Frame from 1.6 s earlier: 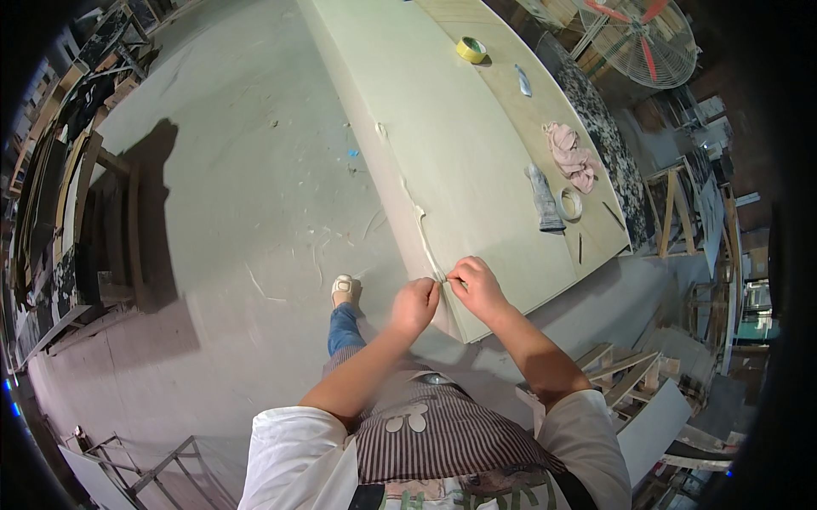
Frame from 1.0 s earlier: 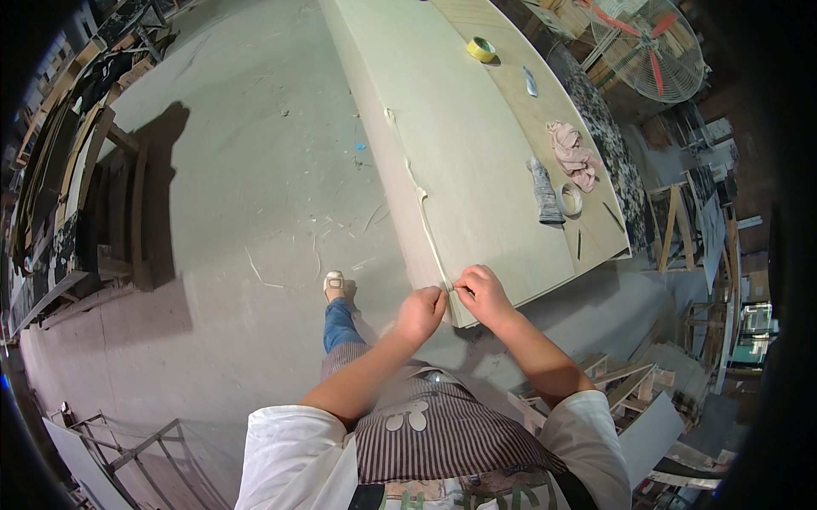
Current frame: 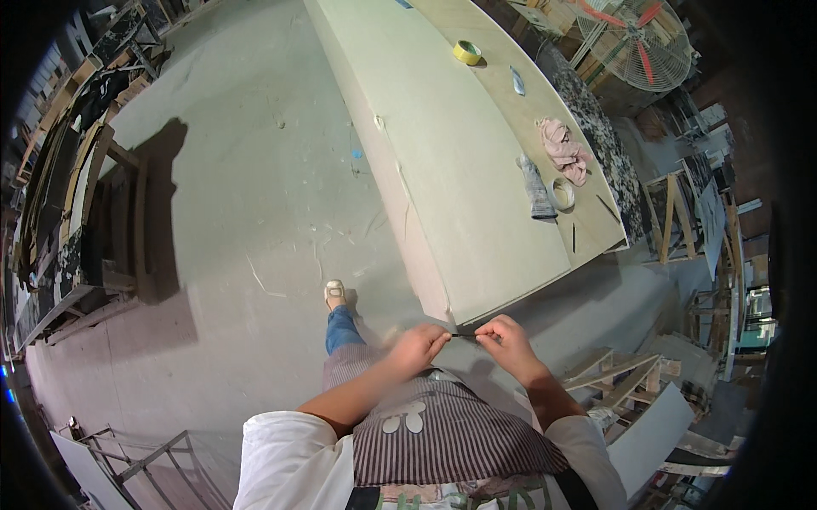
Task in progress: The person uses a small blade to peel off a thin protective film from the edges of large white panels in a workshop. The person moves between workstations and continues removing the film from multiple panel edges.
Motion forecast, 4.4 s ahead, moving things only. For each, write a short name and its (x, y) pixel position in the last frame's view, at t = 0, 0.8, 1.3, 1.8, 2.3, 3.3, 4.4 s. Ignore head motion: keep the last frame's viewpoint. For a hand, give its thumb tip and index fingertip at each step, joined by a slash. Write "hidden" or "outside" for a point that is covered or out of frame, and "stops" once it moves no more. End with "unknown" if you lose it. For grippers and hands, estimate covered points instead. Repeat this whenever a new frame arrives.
small thin metal blade: (465, 335) (477, 322) (432, 235) (364, 90) (369, 71) (377, 85) (392, 124)
long white film strip: (419, 229) (240, 217) hidden hidden hidden hidden hidden
curled white film strip: hidden hidden hidden hidden hidden (374, 85) (386, 120)
left hand: (447, 339)/(445, 336) (213, 264)/(219, 271) (227, 299)/(226, 296) (352, 100)/(352, 93) (369, 76)/(368, 75) (377, 95)/(374, 93) (390, 135)/(387, 130)
right hand: (479, 339)/(480, 333) (492, 328)/(495, 326) (448, 236)/(448, 233) (368, 86)/(372, 86) (368, 64)/(373, 65) (377, 80)/(379, 80) (395, 120)/(393, 118)

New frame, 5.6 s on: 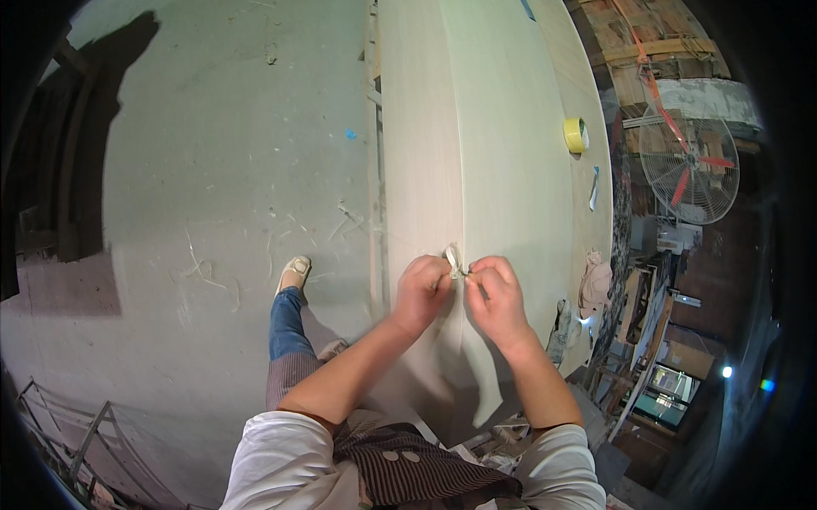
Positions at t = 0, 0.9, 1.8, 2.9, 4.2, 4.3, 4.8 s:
small thin metal blade: (462, 273) (461, 336) (453, 392) (450, 432) (413, 483) (404, 495) outside
curled white film strip: (453, 260) (453, 326) (449, 386) (446, 425) hidden hidden hidden
left hand: (445, 275)/(448, 270) (444, 335)/(448, 329) (442, 391)/(446, 386) (438, 426)/(440, 425) (405, 486)/(406, 476) (396, 493)/(400, 487) outside
right hand: (471, 280)/(475, 279) (469, 343)/(471, 344) (460, 400)/(463, 401) (453, 439)/(456, 442) (413, 488)/(417, 488) (407, 502)/(410, 501) outside

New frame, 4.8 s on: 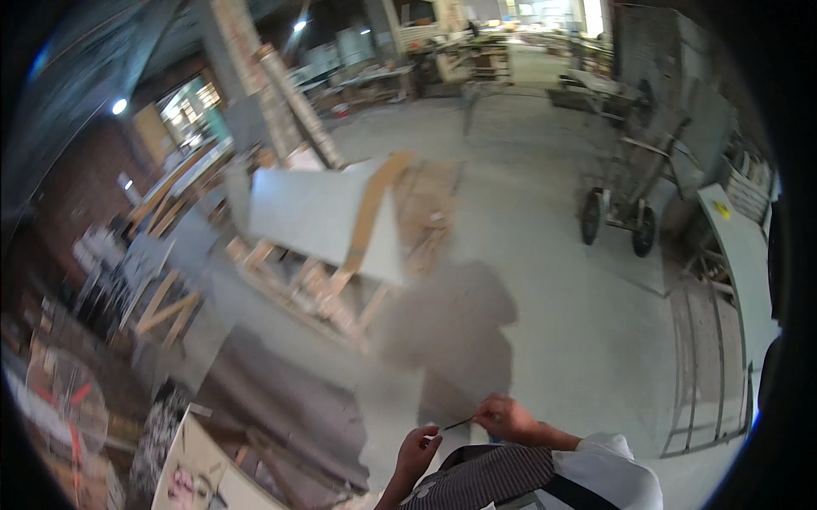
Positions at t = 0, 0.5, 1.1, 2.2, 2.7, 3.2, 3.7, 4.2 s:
small thin metal blade: (457, 425) (519, 311) (535, 185) (556, 108) (552, 96) (549, 88) (535, 73) hidden
left hand: (438, 434)/(438, 435) (510, 314)/(506, 319) (527, 184)/(528, 190) (542, 117)/(545, 122) (515, 120)/(513, 123) (521, 92)/(519, 96) (519, 91)/(517, 94) (519, 75)/(517, 78)
right hand: (475, 420)/(477, 417) (540, 317)/(537, 316) (563, 224)/(561, 230) (555, 108)/(554, 110) (539, 90)/(538, 93) (549, 88)/(548, 90) (537, 73)/(537, 74) (559, 91)/(561, 93)

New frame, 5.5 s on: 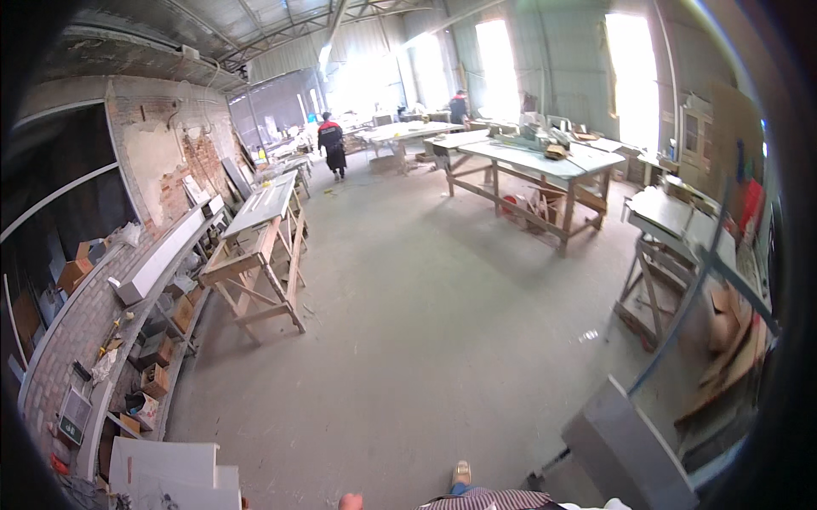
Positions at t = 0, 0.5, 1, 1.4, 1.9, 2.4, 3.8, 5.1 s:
small thin metal blade: hidden (496, 355) (463, 308) (454, 271) hidden hidden (423, 149) (473, 143)
left hand: (378, 491)/(375, 496) (379, 427)/(378, 436) (357, 333)/(355, 341) (367, 296)/(366, 303) (362, 259)/(361, 264) (367, 222)/(366, 224) (394, 181)/(392, 183) (460, 147)/(459, 149)
right hand: outside (500, 359)/(500, 364) (491, 355)/(495, 359) (454, 272)/(458, 277) (449, 267)/(452, 271) (435, 230)/(437, 232) (422, 149)/(423, 150) (472, 143)/(473, 143)

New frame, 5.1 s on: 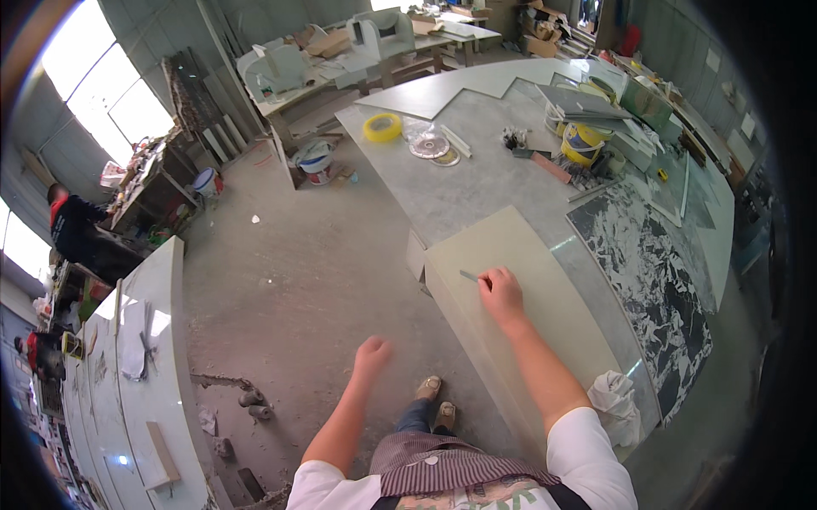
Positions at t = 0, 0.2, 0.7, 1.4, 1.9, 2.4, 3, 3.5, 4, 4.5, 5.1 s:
small thin metal blade: (470, 275) (460, 266) (438, 263) (437, 262) (435, 265) (442, 279) (456, 300) (468, 319) (483, 345) (496, 368) (510, 394)
left hand: (388, 341)/(389, 347) (418, 297)/(419, 302) (426, 260)/(428, 268) (429, 264)/(427, 269) (429, 269)/(426, 276) (438, 283)/(435, 288) (451, 305)/(448, 310) (461, 324)/(459, 332) (477, 349)/(473, 357) (489, 372)/(486, 379) (502, 399)/(498, 403)
right hand: (481, 280)/(483, 278) (471, 270)/(472, 268) (449, 260)/(448, 258) (447, 260)/(445, 257) (445, 260)/(443, 259) (452, 273)/(449, 270) (466, 296)/(464, 292) (479, 315)/(477, 313) (495, 342)/(493, 339) (508, 366)/(507, 363) (521, 391)/(521, 389)

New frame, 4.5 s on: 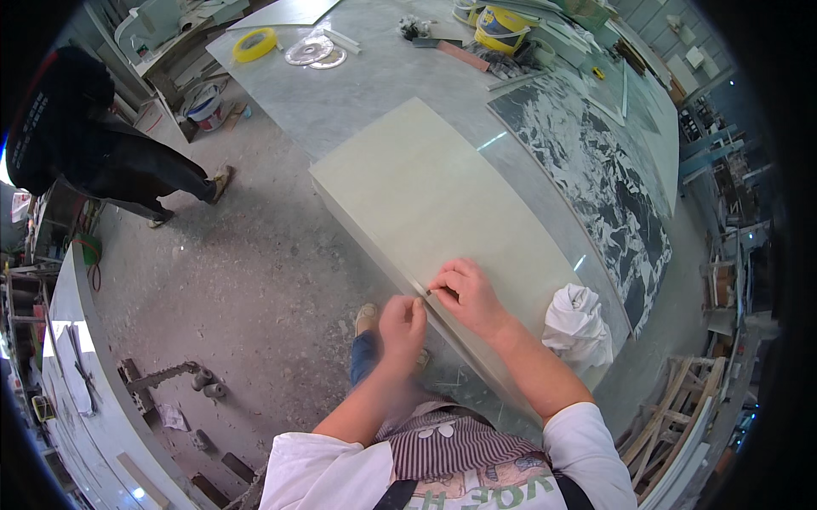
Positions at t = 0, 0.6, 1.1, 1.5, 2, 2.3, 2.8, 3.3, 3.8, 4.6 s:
small thin metal blade: (426, 295) (450, 321) (471, 348) (491, 370) (512, 391) (522, 403) (538, 421) (546, 441) (564, 420) (557, 417)
left hand: (418, 299)/(417, 309) (442, 329)/(439, 334) (465, 355)/(460, 360) (483, 374)/(481, 384) (507, 396)/(502, 400) (516, 407)/(511, 411) (532, 425)/(528, 428) (533, 450)/(527, 444) (510, 409)/(495, 410) (289, 500)/(306, 497)
right hand: (440, 289)/(438, 287) (463, 317)/(462, 315) (483, 347)/(484, 343) (504, 367)/(504, 365) (524, 389)/(525, 388) (533, 400)/(534, 399) (548, 418)/(551, 417) (558, 441)/(560, 438) (574, 424)/(577, 422) (568, 421)/(570, 418)

